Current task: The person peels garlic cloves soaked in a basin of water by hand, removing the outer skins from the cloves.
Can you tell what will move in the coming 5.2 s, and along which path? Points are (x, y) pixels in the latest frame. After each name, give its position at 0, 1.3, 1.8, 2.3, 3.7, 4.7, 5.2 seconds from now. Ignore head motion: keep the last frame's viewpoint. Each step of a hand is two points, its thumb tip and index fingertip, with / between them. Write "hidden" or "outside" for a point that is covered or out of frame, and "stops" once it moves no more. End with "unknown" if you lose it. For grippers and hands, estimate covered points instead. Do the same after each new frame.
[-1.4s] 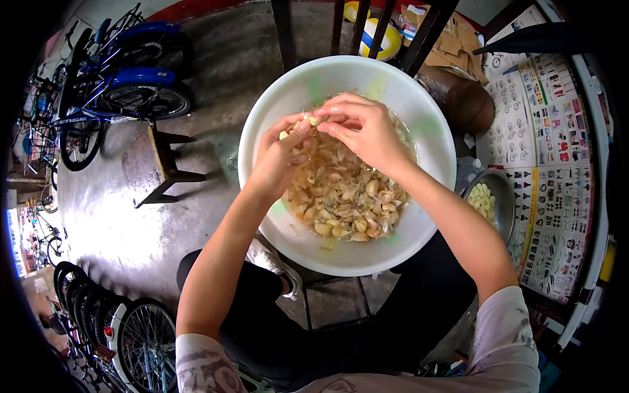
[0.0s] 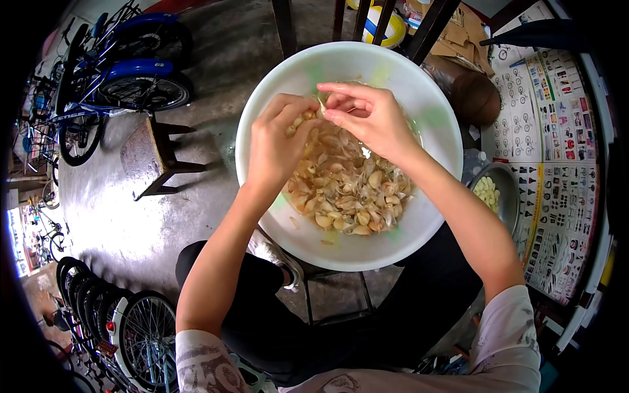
handful of garlic cloves: (298, 122) (280, 141) (280, 136) (293, 136) (295, 132) (298, 138) (297, 140)
garlic clove: hidden hidden hidden hidden (321, 116) (324, 131) (326, 135)
left hand: (315, 123)/(313, 108) (300, 117)/(310, 109) (307, 120)/(319, 118) (317, 126)/(317, 118) (324, 127)/(314, 114) (324, 144)/(319, 125) (330, 152)/(327, 131)
right hand: (329, 111)/(325, 104) (329, 125)/(326, 115) (335, 126)/(331, 124) (326, 126)/(327, 114) (334, 109)/(331, 112) (335, 131)/(332, 125) (340, 137)/(340, 132)

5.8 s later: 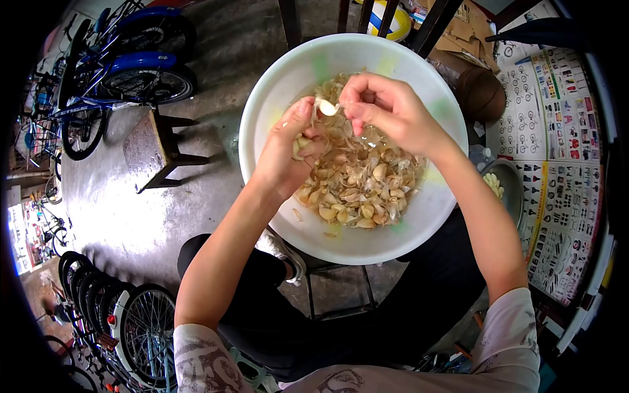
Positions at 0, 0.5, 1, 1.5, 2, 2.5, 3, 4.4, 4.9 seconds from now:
handful of garlic cloves: (299, 144) (307, 134) (309, 126) (302, 122) (296, 121) (277, 129) (293, 123) (306, 134) (302, 130)
garlic clove: (327, 107) (336, 102) (336, 116) (328, 113) (328, 109) (304, 104) (324, 107) (340, 123) (332, 113)
left hand: (306, 102)/(322, 101) (327, 137)/(313, 133) (335, 123)/(331, 114) (332, 120)/(329, 112) (328, 113)/(330, 118) (295, 100)/(307, 110) (321, 112)/(325, 105) (338, 128)/(345, 134) (332, 120)/(337, 116)
right hand: (349, 112)/(352, 112) (352, 88)/(351, 96) (343, 104)/(345, 103) (342, 117)/(340, 114) (339, 116)/(343, 110) (326, 126)/(330, 123) (355, 125)/(351, 115) (357, 128)/(357, 123) (351, 116)/(352, 113)

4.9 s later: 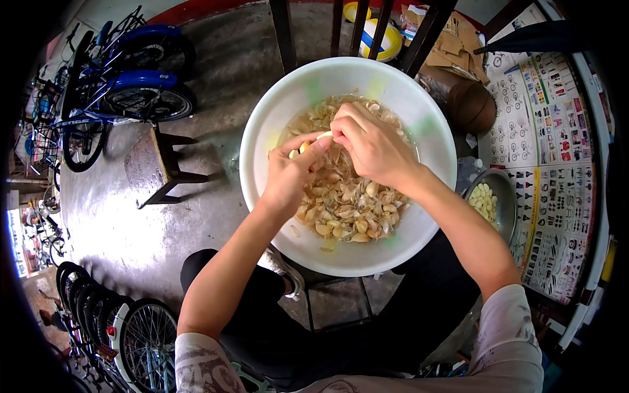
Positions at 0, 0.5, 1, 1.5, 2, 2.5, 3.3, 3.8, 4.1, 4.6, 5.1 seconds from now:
handful of garlic cloves: (298, 151) (296, 155) (299, 152) (305, 164) (290, 137) (307, 148) (308, 161) (303, 161) (309, 149) (299, 147) (290, 154)
garlic clove: (325, 136) hidden hidden hidden (312, 121) (328, 138) (365, 116) (355, 127) (344, 130) hidden hidden
left hand: (326, 142)/(330, 138) (316, 140)/(325, 136) (330, 154)/(326, 155) (317, 136)/(324, 139) (311, 124)/(317, 125) (332, 144)/(329, 133) (310, 121)/(331, 135) (318, 135)/(329, 140) (334, 153)/(323, 138) (328, 143)/(319, 137) (316, 135)/(329, 141)
right hand: (343, 138)/(343, 135) (332, 141)/(334, 138) (339, 150)/(338, 146) (332, 146)/(333, 144) (360, 125)/(346, 114) (352, 148)/(350, 147) (359, 118)/(351, 118) (346, 129)/(336, 132) (342, 136)/(334, 139) (341, 139)/(331, 132) (331, 145)/(330, 135)

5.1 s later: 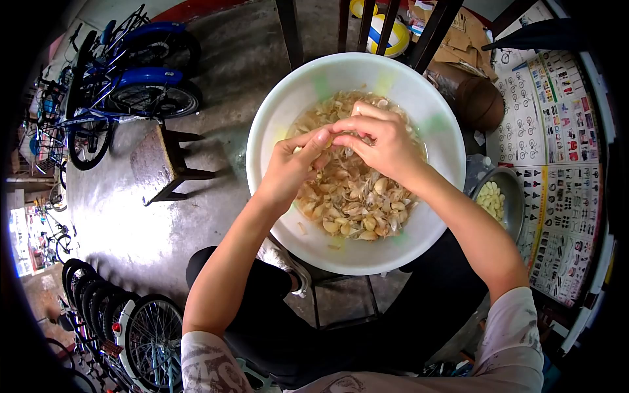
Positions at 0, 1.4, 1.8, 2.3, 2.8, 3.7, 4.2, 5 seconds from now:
handful of garlic cloves: (298, 150) hidden (300, 166) (303, 147) (304, 153) (286, 158) (303, 146) (305, 146)
garlic clove: (329, 136) (332, 157) (315, 130) (328, 140) (330, 149) (301, 121) (330, 138) (330, 140)
left hand: (324, 131)/(337, 138) (330, 159)/(344, 154) (314, 127)/(333, 123) (333, 147)/(332, 134) (338, 156)/(334, 150) (299, 119)/(307, 121) (335, 148)/(325, 138) (339, 150)/(332, 130)
right hand: (339, 141)/(338, 131) (342, 157)/(343, 154) (340, 152)/(345, 147) (345, 143)/(338, 135) (344, 153)/(340, 146) (348, 142)/(353, 139) (343, 140)/(335, 129) (342, 142)/(348, 138)

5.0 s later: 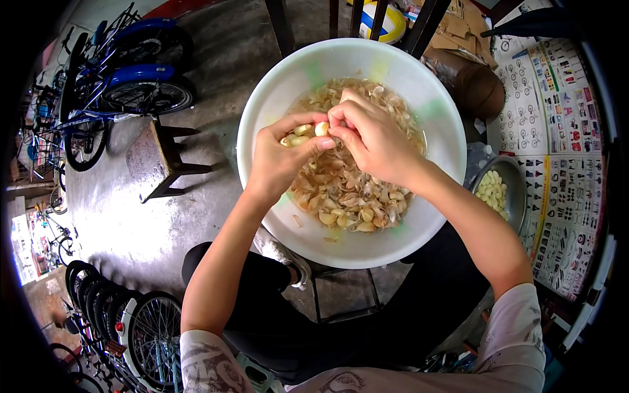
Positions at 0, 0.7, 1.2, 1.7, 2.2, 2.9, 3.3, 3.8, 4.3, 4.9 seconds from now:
handful of garlic cloves: (296, 136) (293, 137) (297, 143) (283, 149) (300, 137) (293, 130) (294, 134) (288, 134) (293, 149) (291, 143)
garlic clove: hidden (371, 120) (362, 128) (372, 108) (372, 111) (372, 115) (373, 119) (366, 124) (342, 146) hidden
garlic clove: (321, 129) (319, 131) (322, 139) (323, 136) (323, 133) (317, 124) (318, 127) (310, 120) (301, 116) (305, 116)
left hand: (331, 139)/(324, 119) (330, 144)/(319, 124) (330, 153)/(320, 131) (301, 115)/(310, 111) (333, 146)/(321, 127) (323, 135)/(317, 120) (324, 142)/(319, 125) (301, 115)/(318, 118) (288, 105)/(305, 110) (294, 108)/(310, 110)
right hand: (334, 131)/(340, 126) (332, 127)/(334, 121) (335, 141)/(341, 141) (341, 117)/(345, 121) (357, 98)/(355, 103) (338, 129)/(334, 113) (330, 130)/(329, 124) (339, 132)/(342, 132) (317, 127)/(315, 136) (313, 145)/(316, 148)

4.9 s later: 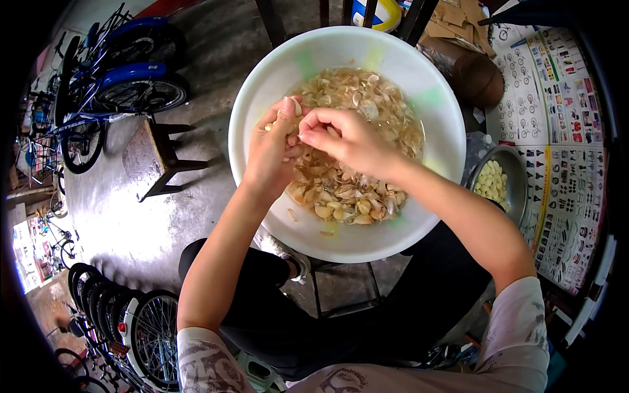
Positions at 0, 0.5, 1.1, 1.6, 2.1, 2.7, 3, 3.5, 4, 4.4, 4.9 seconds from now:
handful of garlic cloves: (282, 136) (251, 121) hidden hidden hidden hidden hidden hidden hidden hidden hidden
garlic clove: hidden hidden hidden hidden hidden hidden hidden hidden hidden (339, 140) (334, 122)
left hand: (284, 99)/(300, 101) (272, 96)/(278, 98) (354, 158)/(354, 148) (262, 97)/(267, 69) (288, 174)/(293, 160) (280, 146)/(279, 145) (294, 115)/(294, 108) (284, 106)/(281, 96) (342, 142)/(338, 123) (332, 138)/(331, 123) (320, 125)/(318, 106)
right hand: (303, 136)/(307, 140) (356, 119)/(355, 112) (342, 129)/(311, 127) (372, 119)/(365, 132) (528, 186)/(524, 198) (519, 174)/(520, 167) (341, 150)/(331, 148) (290, 151)/(289, 147) (349, 138)/(345, 111) (364, 111)/(358, 109) (360, 133)/(349, 124)

